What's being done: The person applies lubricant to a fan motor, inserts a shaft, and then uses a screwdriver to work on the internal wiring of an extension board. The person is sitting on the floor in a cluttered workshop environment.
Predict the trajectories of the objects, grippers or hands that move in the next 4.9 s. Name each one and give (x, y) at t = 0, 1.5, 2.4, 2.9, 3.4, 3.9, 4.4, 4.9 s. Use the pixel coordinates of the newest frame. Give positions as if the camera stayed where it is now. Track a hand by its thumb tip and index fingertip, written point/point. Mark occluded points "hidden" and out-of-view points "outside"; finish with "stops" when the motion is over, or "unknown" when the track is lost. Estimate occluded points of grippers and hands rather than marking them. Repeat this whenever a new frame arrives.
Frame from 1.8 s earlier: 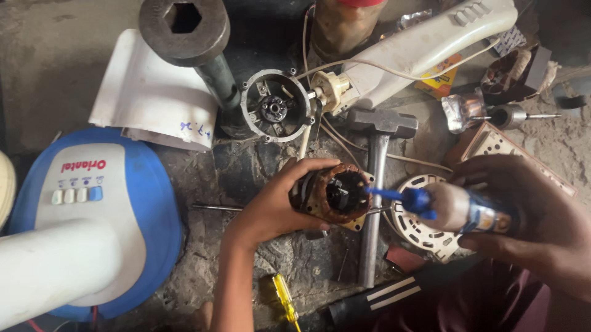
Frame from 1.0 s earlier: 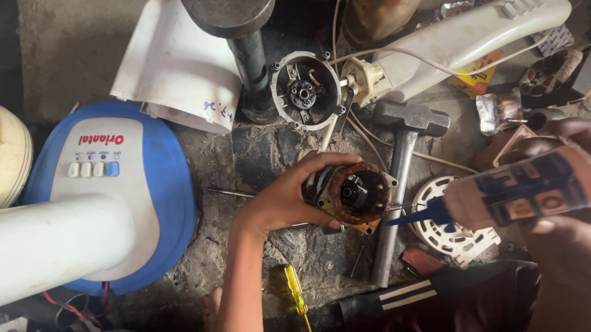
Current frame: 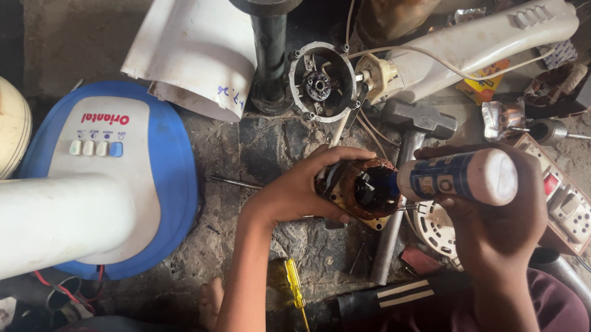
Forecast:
oil bottle with blue nozzle: (454, 177) (439, 179) (433, 165) (434, 172) (490, 158) (530, 260) outside outside
fan motor stator with copper windings: (360, 190) (359, 188) (360, 186) (360, 186) (362, 189) (367, 177) (357, 183) (346, 175)
left hand: (346, 231)/(371, 157) (344, 230)/(369, 156) (345, 226)/(371, 152) (347, 226)/(373, 154) (348, 226)/(369, 154) (351, 218)/(370, 147) (345, 221)/(366, 146) (328, 211)/(350, 124)
right hand: (451, 189)/(485, 150) (433, 187)/(465, 149) (419, 177)/(451, 144) (431, 185)/(455, 152) (511, 154)/(495, 129) (581, 327)/outside (552, 319)/outside (345, 226)/(379, 148)

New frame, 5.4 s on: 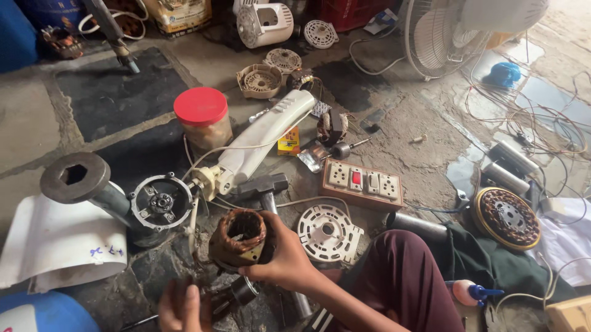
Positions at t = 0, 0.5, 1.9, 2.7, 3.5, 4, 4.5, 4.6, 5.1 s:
fan motor stator with copper windings: (240, 240) (227, 273) (248, 272) (250, 265) (247, 268) (244, 267) (245, 267) (244, 267) (249, 259)
rotor with steel shaft: (242, 291) hidden (328, 297) (248, 299) (333, 288) (258, 295) (245, 298) (244, 294) (220, 318)
left hand: (190, 284)/(171, 279) (181, 277)/(216, 257) (203, 261)/(215, 251) (205, 265)/(215, 251) stops
right hand: (245, 271)/(254, 215) (221, 321)/(250, 258) (335, 325)/(329, 278) (272, 307)/(275, 282) (351, 304)/(331, 278) (277, 318)/(284, 287) (270, 304)/(276, 293) (287, 302)/(279, 296) (278, 307)/(264, 282)

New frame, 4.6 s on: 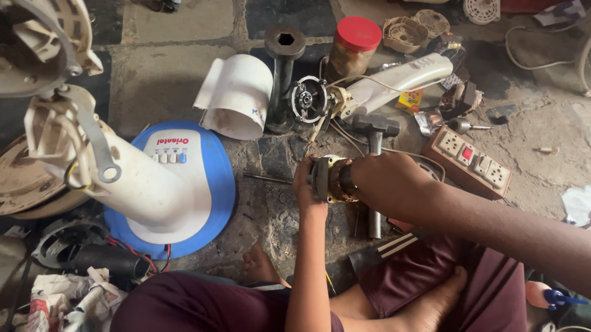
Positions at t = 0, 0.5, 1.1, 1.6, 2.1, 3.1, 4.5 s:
fan motor stator with copper windings: (330, 179) (336, 175) (340, 174) (343, 172) (319, 171) (301, 172) (324, 176)
rotor with steel shaft: (347, 179) (342, 173) (345, 171) (348, 166) (331, 159) (325, 149) (338, 162)
left hand: (304, 163)/(310, 158) (301, 164)/(313, 158) (305, 162)/(314, 158) (307, 166)/(314, 159) (298, 159)/(309, 152) (286, 172)/(297, 166) (317, 168)/(327, 152)
right hand: (379, 199)/(373, 194) (391, 182)/(384, 164) (378, 172)/(393, 171) (381, 154)/(392, 158) (348, 149)/(350, 134) (332, 148)/(342, 129) (343, 159)/(337, 144)

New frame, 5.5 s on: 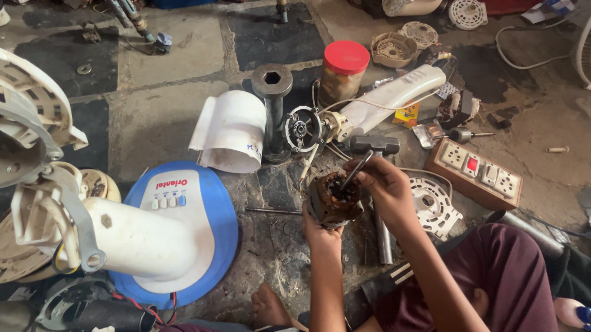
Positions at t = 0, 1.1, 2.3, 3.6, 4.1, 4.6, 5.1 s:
fan motor stator with copper windings: (334, 198) (340, 203) (346, 202) (360, 202) (352, 207) (351, 204) (472, 230)
rotor with steel shaft: (346, 184) (352, 191) (353, 186) (368, 174) (349, 181) (344, 178) (498, 176)
white fan arm with metal motor end cover: (353, 118) (353, 118) (353, 118) (353, 118) (350, 127) (378, 115) (475, 101)
left hand: (305, 198)/(320, 191) (306, 199)/(324, 191) (321, 200)/(341, 195) (300, 211)/(326, 226) (296, 151)/(287, 146) (307, 132)/(302, 123) (517, 11)/outside
right hand: (360, 176)/(355, 166) (363, 182)/(361, 175) (359, 230)/(360, 171) (380, 193)/(365, 182) (361, 204)/(362, 184) (356, 203)/(363, 182) (526, 233)/(482, 203)

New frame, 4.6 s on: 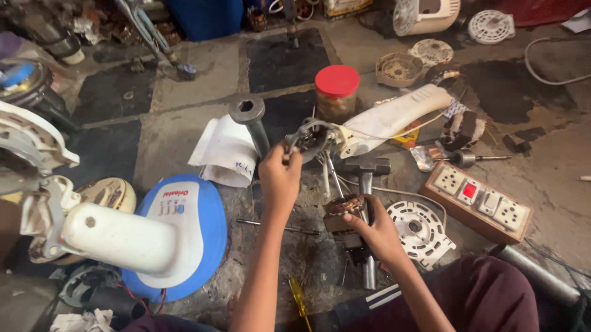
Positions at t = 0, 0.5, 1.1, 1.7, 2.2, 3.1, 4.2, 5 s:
fan motor stator with copper windings: (347, 219) (445, 252) (460, 291) (455, 285) (497, 256) outside (583, 252) outside
rotor with steel shaft: (341, 194) (470, 198) (514, 248) (457, 262) (523, 216) outside (588, 179) outside
white fan arm with metal motor end cover: (354, 136) (401, 125) (448, 150) (491, 122) (510, 142) (532, 144) (522, 145) (511, 148)
left hand: (296, 153)/(293, 144) (419, 51)/(395, 39) (488, 124)/(471, 110) outside outside outside outside outside
right hand: (349, 219)/(363, 198) (498, 260)/(460, 225) (526, 304)/(488, 255) (477, 330)/(484, 242) (543, 268)/(524, 213) outside outside outside/(536, 203)

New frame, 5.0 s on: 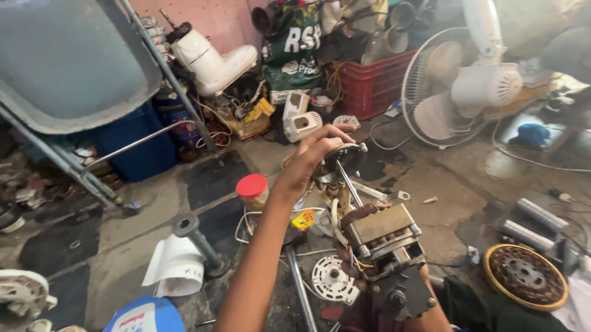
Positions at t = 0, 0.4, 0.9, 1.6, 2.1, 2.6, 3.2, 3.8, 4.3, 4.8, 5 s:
fan motor stator with copper windings: (381, 240) (364, 223) (354, 238) (342, 196) (345, 222) (347, 161) (325, 129) (345, 139) (351, 136) (352, 144) (349, 147)
rotor with steel shaft: (356, 196) (338, 185) (333, 194) hidden hidden hidden hidden hidden hidden hidden hidden
white fan arm with metal motor end cover: (336, 198) (322, 196) (318, 197) (314, 173) (315, 192) (317, 210) (307, 190) (323, 192) (326, 191) (320, 192) (317, 194)
left hand: (335, 143)/(348, 146) (325, 145)/(339, 146) (319, 150)/(336, 150) (326, 155)/(344, 159) (356, 263)/(351, 183) (354, 160)/(340, 132) (326, 119)/(301, 103) (321, 158)/(320, 117) (336, 156)/(333, 109) (334, 165)/(340, 116) (332, 169)/(338, 117)
right hand: (389, 212)/(341, 227) (363, 202)/(320, 217) (367, 206)/(323, 208) (365, 195)/(339, 182) (349, 221)/(332, 199) (346, 160)/(335, 151) (334, 118)/(331, 106) (355, 157)/(348, 118) (362, 155)/(355, 113) (360, 166)/(356, 120) (355, 172)/(352, 121)

